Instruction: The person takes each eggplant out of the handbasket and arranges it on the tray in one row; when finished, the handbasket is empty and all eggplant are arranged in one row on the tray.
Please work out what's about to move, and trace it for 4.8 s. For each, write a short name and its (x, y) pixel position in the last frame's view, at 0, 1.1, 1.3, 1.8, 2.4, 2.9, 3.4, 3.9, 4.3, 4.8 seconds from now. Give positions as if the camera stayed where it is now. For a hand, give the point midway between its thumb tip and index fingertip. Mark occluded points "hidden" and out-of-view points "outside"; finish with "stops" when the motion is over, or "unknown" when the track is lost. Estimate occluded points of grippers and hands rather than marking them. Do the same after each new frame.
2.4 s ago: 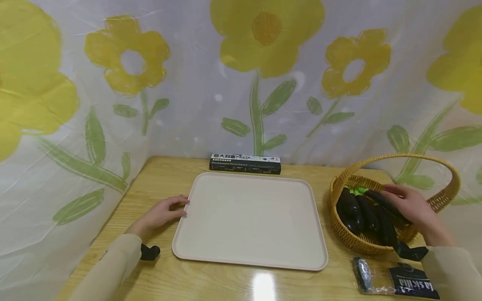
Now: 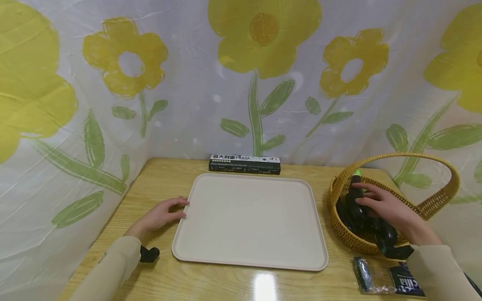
dark purple eggplant with green stem: (356, 199) (337, 229) (313, 224) (262, 211) (237, 202) (226, 200) (227, 200) (222, 203) (218, 205) (218, 206)
right hand: (346, 191) (325, 221) (302, 218) (252, 207) (227, 198) (217, 194) (218, 195) (215, 198) (210, 201) (211, 201)

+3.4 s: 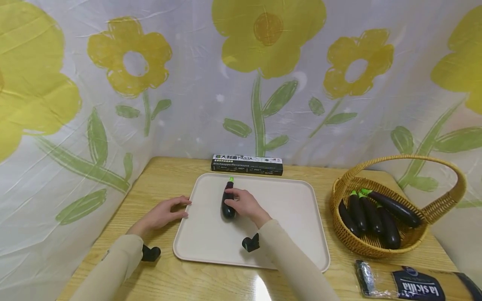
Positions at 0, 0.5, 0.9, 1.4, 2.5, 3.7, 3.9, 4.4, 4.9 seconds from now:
dark purple eggplant with green stem: (228, 200) (224, 203) stops
right hand: (220, 195) (216, 198) (212, 201) (212, 201) (214, 201) (249, 203) (267, 207) (332, 205) (351, 192)

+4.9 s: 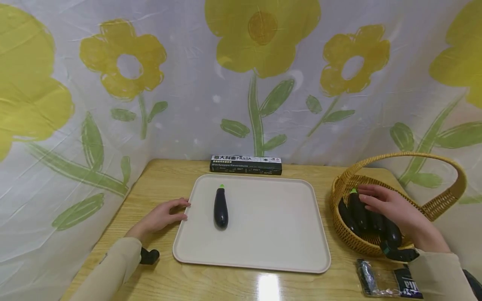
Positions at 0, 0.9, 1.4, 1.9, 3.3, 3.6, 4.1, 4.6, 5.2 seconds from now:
dark purple eggplant with green stem: (358, 211) (358, 211) (358, 211) (358, 211) (353, 213) (355, 212) (366, 218) (369, 235) (331, 239)
right hand: (351, 190) (341, 192) (335, 193) (334, 193) (336, 204) (339, 200) (354, 203) (353, 220) (317, 227)

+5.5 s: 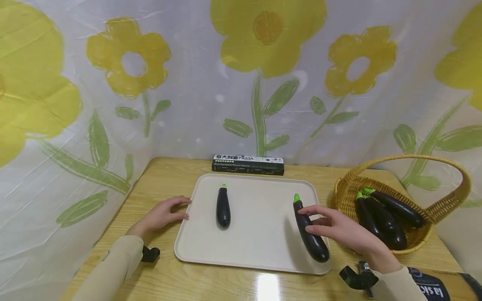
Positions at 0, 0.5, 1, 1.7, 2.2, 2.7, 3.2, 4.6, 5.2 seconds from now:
dark purple eggplant with green stem: (310, 231) (272, 213) (250, 211) (243, 206) (246, 207) (242, 207) (238, 206) stops
right hand: (296, 219) (261, 203) (239, 203) (232, 198) (236, 203) (234, 205) (232, 204) (232, 203) (256, 205)

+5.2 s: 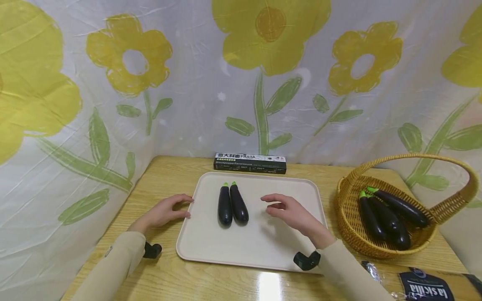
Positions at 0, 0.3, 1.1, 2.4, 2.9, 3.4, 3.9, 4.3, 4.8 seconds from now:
dark purple eggplant with green stem: (404, 208) (404, 208) (404, 208) (392, 207) (390, 211) (391, 212) (392, 211) (383, 205) (374, 211)
right hand: (258, 204) (298, 205) (371, 186) (379, 196) (374, 203) (373, 207) (374, 206) (366, 199) (359, 204)

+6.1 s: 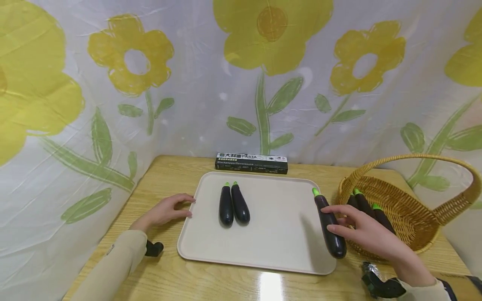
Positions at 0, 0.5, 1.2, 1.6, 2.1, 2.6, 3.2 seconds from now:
dark purple eggplant with green stem: (330, 224) (290, 215) (259, 204) (254, 203) (251, 206) stops
right hand: (318, 217) (279, 209) (249, 199) (245, 199) (244, 202) stops

